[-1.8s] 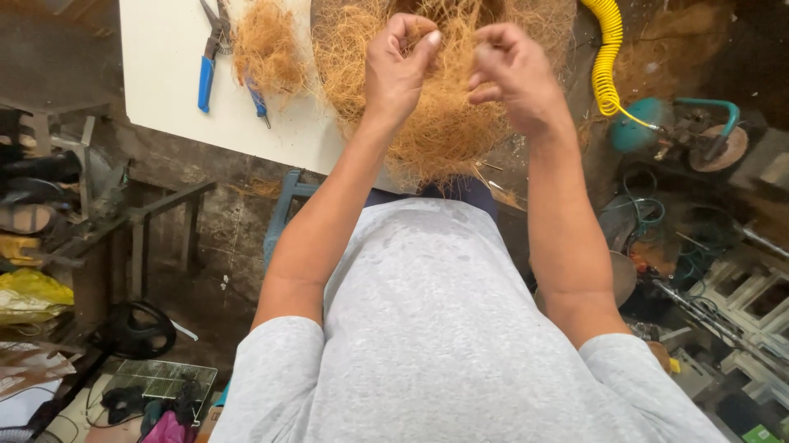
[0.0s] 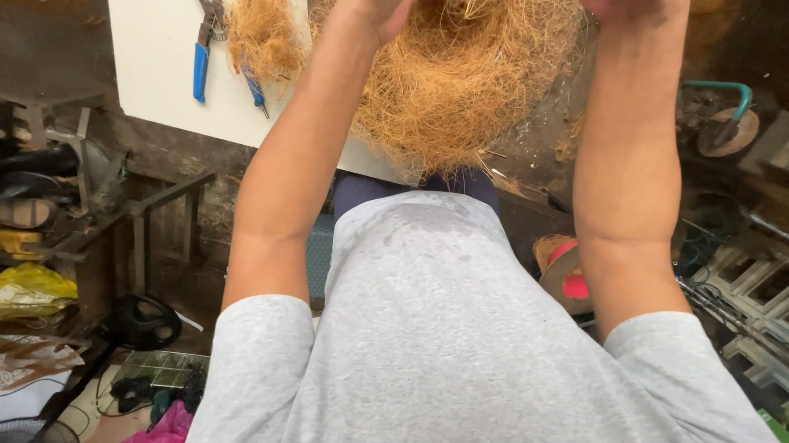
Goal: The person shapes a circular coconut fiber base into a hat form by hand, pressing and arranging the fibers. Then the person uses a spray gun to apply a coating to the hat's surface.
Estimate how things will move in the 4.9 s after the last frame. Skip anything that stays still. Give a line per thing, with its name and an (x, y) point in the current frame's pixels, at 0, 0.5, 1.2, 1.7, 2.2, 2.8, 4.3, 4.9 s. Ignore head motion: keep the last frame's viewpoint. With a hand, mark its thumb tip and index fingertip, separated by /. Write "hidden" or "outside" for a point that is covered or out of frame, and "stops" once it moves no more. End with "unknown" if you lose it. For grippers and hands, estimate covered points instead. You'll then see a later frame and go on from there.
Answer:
tuft of coconut fiber: hidden hidden (434, 20) (443, 27) (457, 23) (463, 11) (482, 6) hidden

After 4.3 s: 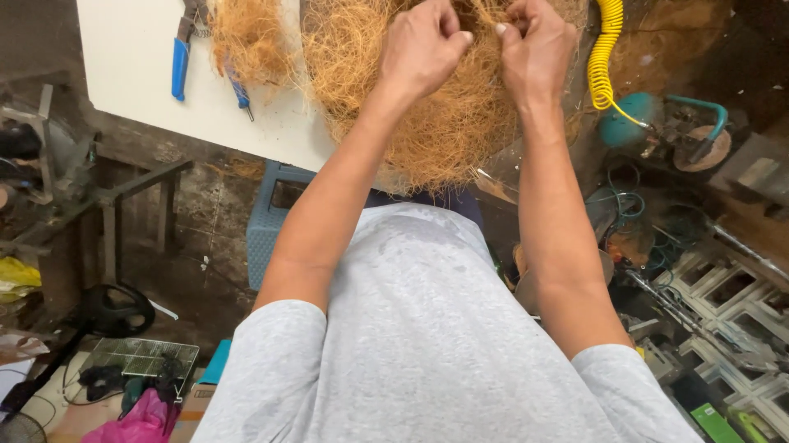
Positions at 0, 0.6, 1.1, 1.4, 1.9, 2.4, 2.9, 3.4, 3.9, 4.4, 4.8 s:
round coconut fiber hat form: (444, 47) (447, 46) (443, 46) (443, 53) (436, 46) (435, 46) (443, 52) (431, 58) (438, 56) (433, 52) (439, 55)
left hand: (458, 39)/(452, 36) outside/(462, 13) (432, 6)/(427, 15) (426, 9)/(433, 27) (424, 16)/(418, 23) (416, 14)/(404, 21) (434, 74)/(432, 56) (431, 20)/(423, 22) (429, 36)/(432, 26) (423, 25)/(420, 14) (429, 23)/(433, 14)
right hand: (502, 24)/(502, 20) outside/(448, 1) (455, 18)/(453, 11) (447, 39)/(445, 36) (449, 15)/outside (442, 30)/(464, 18) (437, 45)/(431, 22) (438, 55)/(438, 42) (442, 39)/(451, 31) (446, 38)/(456, 25) (461, 38)/(456, 24)

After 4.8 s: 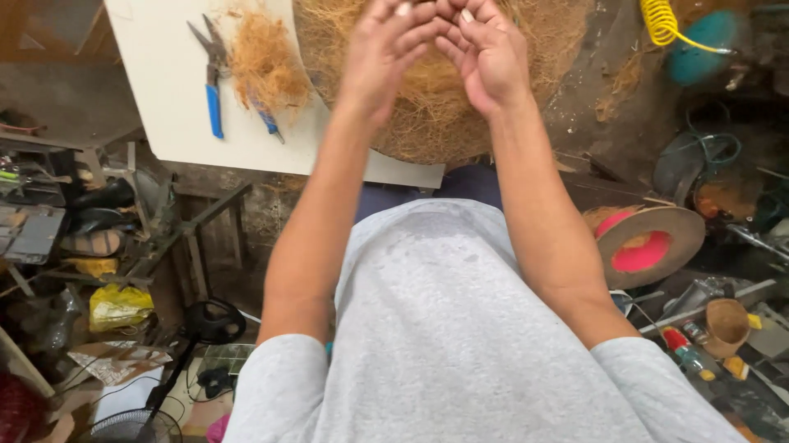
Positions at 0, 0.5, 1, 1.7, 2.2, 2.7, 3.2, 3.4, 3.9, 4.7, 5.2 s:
left hand: (420, 5)/outside (448, 84)/(405, 86) (448, 74)/(427, 57) outside (430, 18)/(443, 15) (445, 73)/(420, 82) (446, 14)/(451, 21) outside/(437, 18) outside (450, 152)/(443, 63) (437, 133)/(417, 82)
right hand: (461, 10)/outside (443, 77)/(453, 40) (436, 34)/(422, 26) outside (456, 6)/outside (448, 82)/(446, 62) (468, 34)/(452, 31) (450, 19)/outside (444, 37)/(447, 27) (470, 139)/(441, 59) (481, 120)/(470, 60)

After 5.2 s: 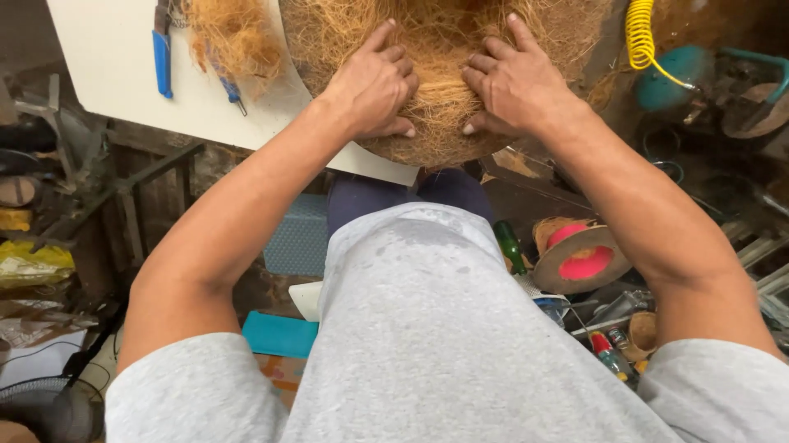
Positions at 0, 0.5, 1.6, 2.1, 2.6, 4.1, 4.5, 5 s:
round coconut fiber hat form: (444, 31) (444, 31) (445, 12) (578, 67) outside outside stops
small clump of coconut fiber: (234, 36) (234, 36) (234, 36) (234, 36) (234, 36) (129, 151) (150, 129) (202, 87)
left hand: (417, 138)/(402, 78) (430, 129)/(388, 73) (323, 74)/(291, 54) (462, 215)/(411, 138) (394, 116)/(349, 58) (151, 148)/(145, 115) (211, 136)/(158, 65) (215, 81)/(214, 78)
right hand: (464, 130)/(460, 64) (453, 120)/(469, 78) (591, 12)/(594, 16) unknown

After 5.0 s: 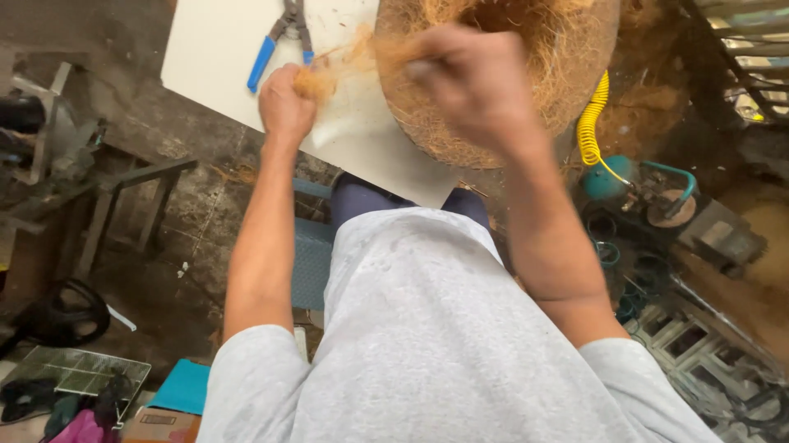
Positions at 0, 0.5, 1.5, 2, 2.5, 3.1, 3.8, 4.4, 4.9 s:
small clump of coconut fiber: (314, 82) (360, 55) (360, 55) (360, 55) (360, 55) hidden hidden hidden hidden
wisp of coconut fiber: (392, 52) (535, 63) (536, 80) (564, 60) (554, 61) hidden hidden hidden hidden
left hand: (306, 86)/(307, 84) (375, 44)/outside (511, 72)/(500, 48) (563, 103)/(543, 40) (510, 108)/(523, 80) (486, 117)/(497, 117) (517, 104)/(521, 74) (552, 92)/(522, 74) (543, 120)/(494, 94)
right hand: (410, 67)/(405, 60) (554, 68)/(562, 66) (560, 70)/(564, 65) (579, 34)/(585, 42) (574, 32)/(584, 37) (557, 99)/(533, 88) (563, 52)/(539, 60) (560, 88)/(541, 84) (556, 98)/(536, 83)

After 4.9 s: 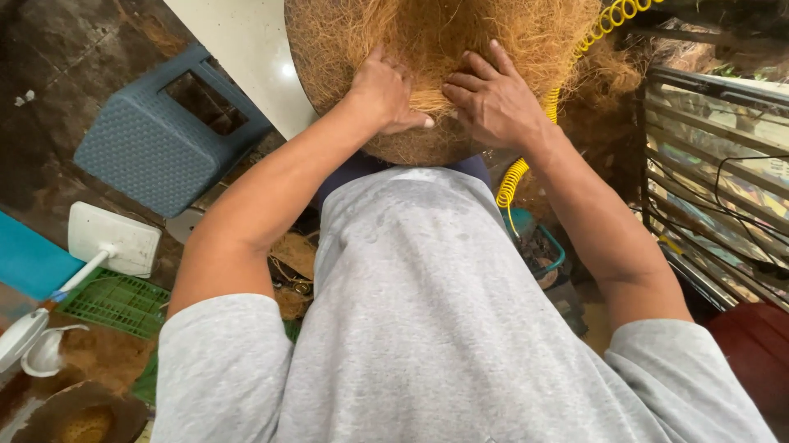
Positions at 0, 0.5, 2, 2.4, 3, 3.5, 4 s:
left hand: (436, 130)/(411, 80) (419, 122)/(413, 107) outside outside outside outside outside/(205, 1)
right hand: (452, 114)/(444, 87) (456, 111)/(448, 77) outside outside outside outside outside

